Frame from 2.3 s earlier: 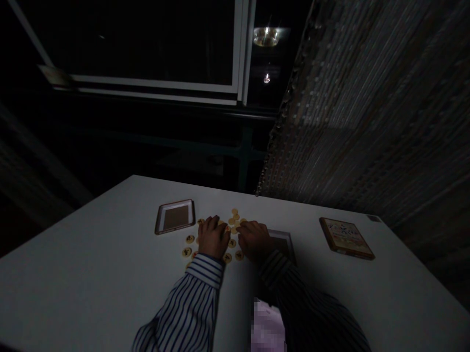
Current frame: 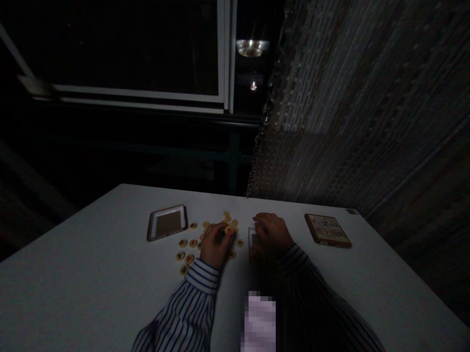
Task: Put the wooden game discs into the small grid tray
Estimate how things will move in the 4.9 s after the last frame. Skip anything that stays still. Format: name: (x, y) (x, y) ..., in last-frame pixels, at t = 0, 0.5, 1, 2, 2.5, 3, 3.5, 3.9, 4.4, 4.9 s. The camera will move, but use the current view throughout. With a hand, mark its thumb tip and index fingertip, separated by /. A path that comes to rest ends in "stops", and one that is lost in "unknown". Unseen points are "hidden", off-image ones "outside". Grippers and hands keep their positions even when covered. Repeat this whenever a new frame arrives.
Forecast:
round wooden game disc with red character: (229, 231) (235, 234) (244, 234) (253, 241) (255, 239) (256, 241) (260, 238) (267, 237) (268, 242) (268, 246)
left hand: (231, 231)/(228, 227) (238, 235)/(234, 232) (247, 233)/(242, 231) (251, 238)/(251, 240) (254, 239)/(255, 236) (254, 240)/(255, 239) (249, 239)/(248, 237) (249, 244)/(250, 240) (249, 248)/(253, 242) (249, 248)/(252, 243)
right hand: (258, 224)/(253, 220) (264, 228)/(259, 224) (267, 228)/(262, 223) (261, 242)/(256, 237) (258, 244)/(257, 237) (257, 245)/(256, 239) (261, 242)/(260, 235) (270, 240)/(268, 235) (270, 244)/(270, 241) (269, 246)/(272, 247)

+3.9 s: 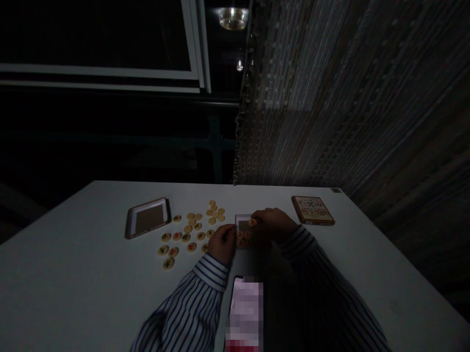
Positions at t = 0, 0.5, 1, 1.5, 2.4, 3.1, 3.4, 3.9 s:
right hand: (255, 225)/(254, 221) (256, 229)/(257, 225) (255, 231)/(258, 231) (255, 231)/(258, 231) (254, 237)/(258, 234) (253, 239)/(258, 235) (254, 235)/(257, 233) (250, 239)/(252, 233)

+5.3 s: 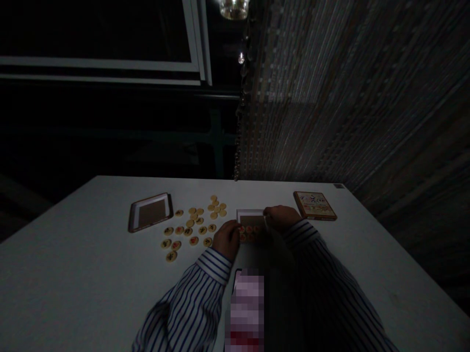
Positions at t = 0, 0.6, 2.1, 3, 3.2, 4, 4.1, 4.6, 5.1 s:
left hand: (236, 230)/(241, 225) (236, 230)/(241, 226) (238, 227)/(239, 225) (209, 228)/(209, 228) (193, 230)/(192, 229) (177, 220)/(177, 215) (178, 221)/(179, 216) (164, 222)/(168, 215) (180, 231)/(183, 223)
right hand: (269, 217)/(266, 215) (270, 222)/(266, 219) (262, 210)/(262, 211) (259, 203)/(253, 198) (259, 203)/(254, 197) (233, 204)/(230, 200) (225, 205)/(223, 201) (212, 213)/(210, 210) (205, 224)/(203, 221)

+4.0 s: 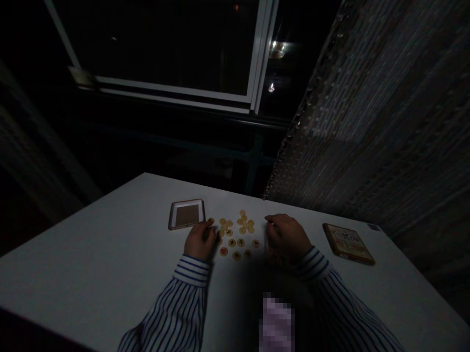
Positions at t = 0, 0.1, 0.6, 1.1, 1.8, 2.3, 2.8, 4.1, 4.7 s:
round wooden game disc with red character: hidden hidden hidden hidden (212, 235) (206, 227) (213, 229) (259, 245) (280, 239)
left hand: (214, 228)/(213, 223) (214, 229)/(214, 224) (202, 227)/(204, 221) (212, 239)/(214, 231) (211, 236)/(213, 231) (210, 228)/(207, 221) (219, 230)/(215, 224) (264, 247)/(258, 240) (284, 239)/(277, 235)
right hand: (270, 224)/(265, 219) (262, 223)/(258, 219) (245, 228)/(242, 225) (237, 237)/(233, 234) (234, 242)/(231, 240) (236, 241)/(232, 237) (243, 233)/(240, 229) (287, 236)/(281, 232) (300, 235)/(293, 228)

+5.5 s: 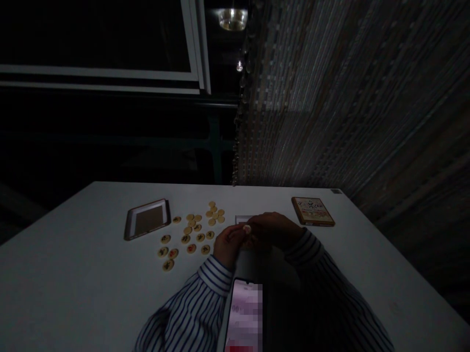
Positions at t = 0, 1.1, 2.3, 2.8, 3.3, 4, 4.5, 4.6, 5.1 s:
round wooden game disc with red character: (247, 230) (257, 225) (262, 232) hidden hidden hidden hidden hidden hidden
left hand: (248, 230)/(245, 227) (235, 229)/(236, 226) (236, 235)/(237, 227) (236, 234)/(238, 227) (237, 235)/(238, 228) (234, 240)/(239, 231) stops
right hand: (252, 231)/(249, 227) (258, 228)/(255, 222) (263, 231)/(263, 229) (262, 232)/(263, 231) (264, 234)/(263, 234) (266, 236)/(265, 237) (268, 235)/(265, 232) (268, 235)/(265, 232) (266, 238)/(263, 235)

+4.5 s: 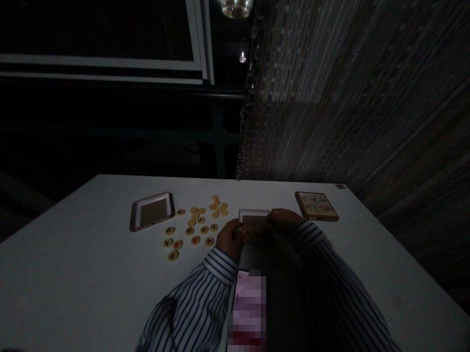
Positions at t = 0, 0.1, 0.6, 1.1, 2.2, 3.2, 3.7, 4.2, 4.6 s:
right hand: (271, 228)/(268, 225) (271, 228)/(268, 225) (269, 232)/(266, 228) (269, 232)/(265, 228) (270, 232)/(267, 229) (261, 231)/(261, 228) (255, 232)/(259, 229) (257, 232)/(261, 231) (263, 229)/(262, 225)

